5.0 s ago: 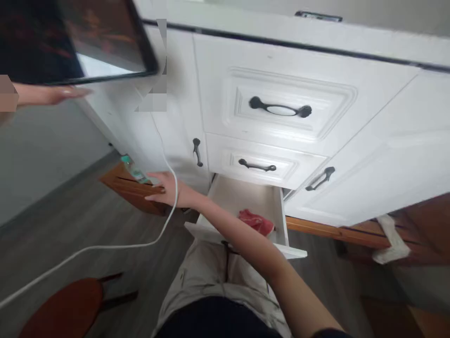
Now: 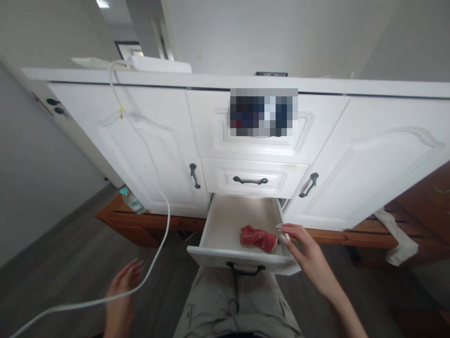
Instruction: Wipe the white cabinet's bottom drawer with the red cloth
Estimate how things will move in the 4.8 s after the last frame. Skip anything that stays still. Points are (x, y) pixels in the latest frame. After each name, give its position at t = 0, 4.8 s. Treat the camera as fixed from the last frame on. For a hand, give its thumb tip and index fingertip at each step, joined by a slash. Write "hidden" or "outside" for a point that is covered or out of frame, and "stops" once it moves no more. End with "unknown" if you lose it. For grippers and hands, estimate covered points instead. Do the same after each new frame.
red cloth: (258, 238) (243, 219)
right hand: (287, 237)/(281, 229) (248, 221)/(236, 214)

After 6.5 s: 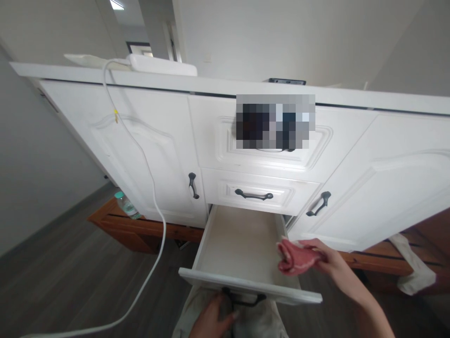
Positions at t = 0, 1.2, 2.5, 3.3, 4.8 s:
red cloth: (295, 257) (289, 228) (282, 234) hidden (266, 337)
white drawer with black handle: (245, 257) (246, 224) (247, 224) (248, 224) (246, 257)
left hand: (231, 314)/(228, 296) (235, 244)/(233, 238) (220, 278)/(213, 262) (254, 234)/(253, 230) (251, 329)/(252, 303)
right hand: (313, 262)/(300, 246) (285, 230)/(298, 231) (278, 233)/(285, 232) unknown

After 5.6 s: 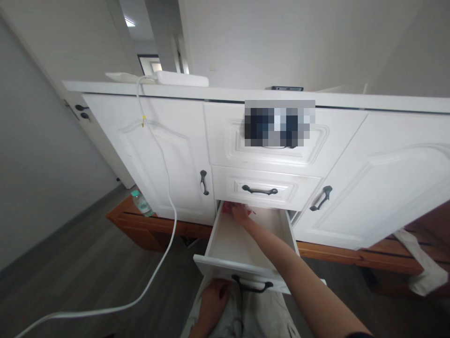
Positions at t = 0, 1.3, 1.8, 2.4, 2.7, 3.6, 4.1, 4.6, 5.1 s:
red cloth: (233, 208) (260, 212) (274, 252) (227, 219) (224, 251) (228, 213) (253, 233) (284, 258) (275, 256)
right hand: (234, 210)/(230, 206) (266, 219)/(259, 213) (275, 249)/(266, 247) (226, 216)/(222, 208) (228, 261)/(219, 250) (237, 213)/(228, 209) unknown

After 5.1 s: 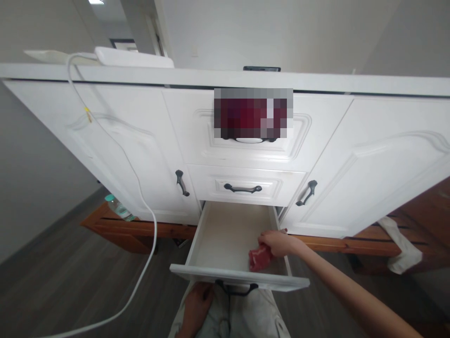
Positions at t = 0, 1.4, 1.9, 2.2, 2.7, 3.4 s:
red cloth: (261, 256) (292, 245) (240, 213) (199, 218) (261, 231) (225, 237)
white drawer with black handle: (238, 250) (240, 217) stops
left hand: (210, 288)/(214, 285) (233, 215)/(236, 221) (209, 263)/(206, 256) stops
right hand: (273, 251)/(264, 251) (290, 233)/(299, 235) (240, 218)/(244, 213) (205, 223)/(201, 219) (263, 234)/(258, 227) (233, 248)/(231, 240)

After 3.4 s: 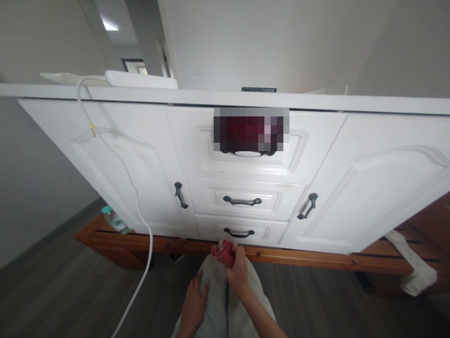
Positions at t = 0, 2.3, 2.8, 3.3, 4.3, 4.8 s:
red cloth: (224, 253) (244, 270) stops
right hand: (232, 265)/(230, 256) (247, 267)/(247, 260) (247, 267)/(249, 259) (247, 268)/(248, 260) (250, 267)/(243, 262) (250, 267)/(244, 262)

